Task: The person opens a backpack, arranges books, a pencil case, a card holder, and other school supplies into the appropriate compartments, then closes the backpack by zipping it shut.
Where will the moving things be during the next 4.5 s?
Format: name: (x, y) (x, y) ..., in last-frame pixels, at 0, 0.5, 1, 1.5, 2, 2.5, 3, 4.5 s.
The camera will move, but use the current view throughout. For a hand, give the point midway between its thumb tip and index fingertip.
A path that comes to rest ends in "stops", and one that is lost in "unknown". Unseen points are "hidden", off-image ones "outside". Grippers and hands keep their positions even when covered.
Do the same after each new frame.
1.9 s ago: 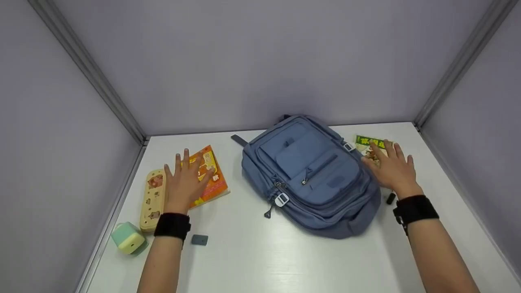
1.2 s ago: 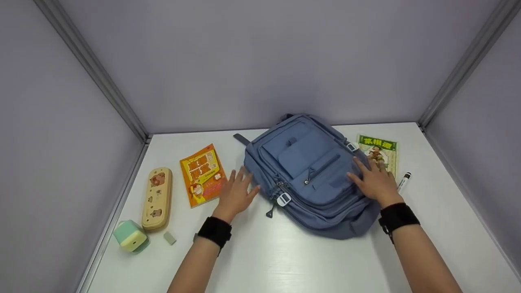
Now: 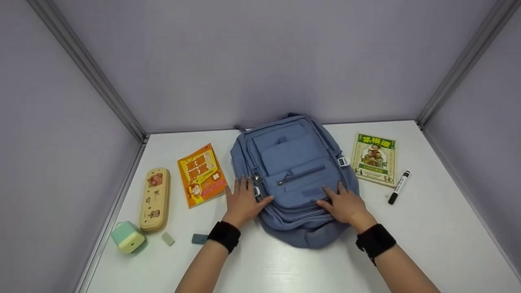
blue backpack: (295, 177) (289, 177) (285, 175) (285, 176) (285, 171) stops
left hand: (262, 186) (255, 181) (261, 188) (275, 207) (275, 202) (248, 188) (230, 180) (232, 189)
right hand: (321, 192) (310, 199) (307, 202) (301, 203) unknown

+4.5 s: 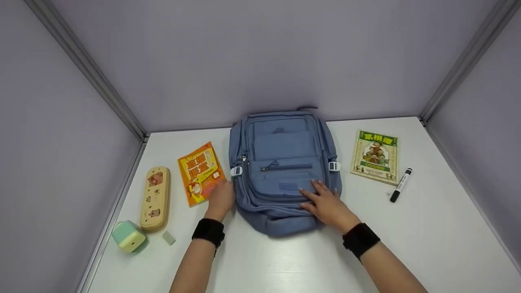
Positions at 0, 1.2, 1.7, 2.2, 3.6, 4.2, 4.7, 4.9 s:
left hand: (233, 187) (250, 224) (264, 228) (262, 213) (258, 204) stops

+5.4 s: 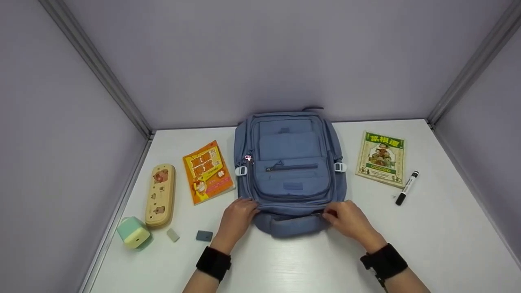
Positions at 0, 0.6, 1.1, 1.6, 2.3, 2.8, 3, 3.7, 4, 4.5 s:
left hand: (259, 205) (260, 207) (273, 206) (288, 210) (288, 213) (287, 214) (287, 214) (287, 214) (287, 213) (275, 210)
right hand: (324, 214) (346, 205) (347, 203) (352, 198) (356, 183) (355, 174) (354, 172) (349, 164) (350, 165) (330, 166)

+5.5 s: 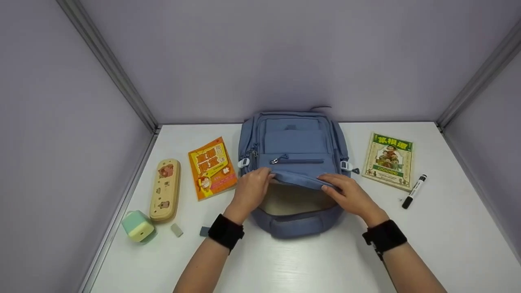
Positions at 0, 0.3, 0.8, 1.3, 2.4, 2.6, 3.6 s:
orange book: (213, 168) (213, 168) (213, 168) (213, 168) (213, 170) (213, 171) (215, 156)
left hand: (273, 173) (271, 169) (268, 168) (225, 165) (210, 192) (211, 193) (198, 166)
right hand: (320, 182) (323, 177) (327, 170) (329, 155) (330, 147) stops

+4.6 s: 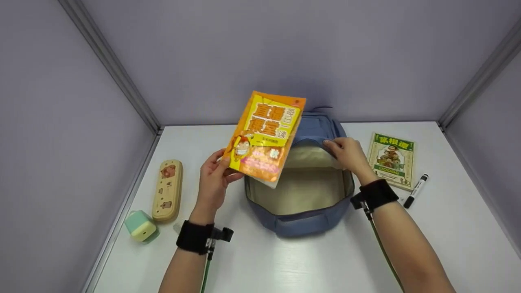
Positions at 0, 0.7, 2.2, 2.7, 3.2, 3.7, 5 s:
orange book: (265, 138) (301, 202) (287, 187) (287, 183) (288, 185) (286, 177) (296, 176)
left hand: (231, 152) (261, 184) (261, 191) (264, 190) (264, 192) (266, 184) (276, 187)

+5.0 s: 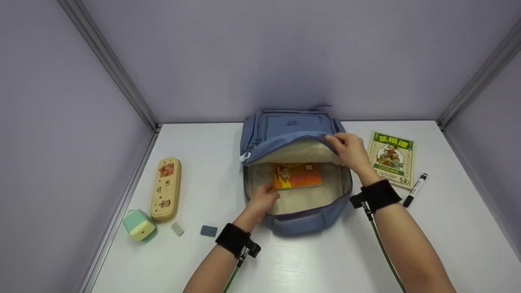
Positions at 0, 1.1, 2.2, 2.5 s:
left hand: (276, 186) (263, 148) (258, 146) (254, 144)

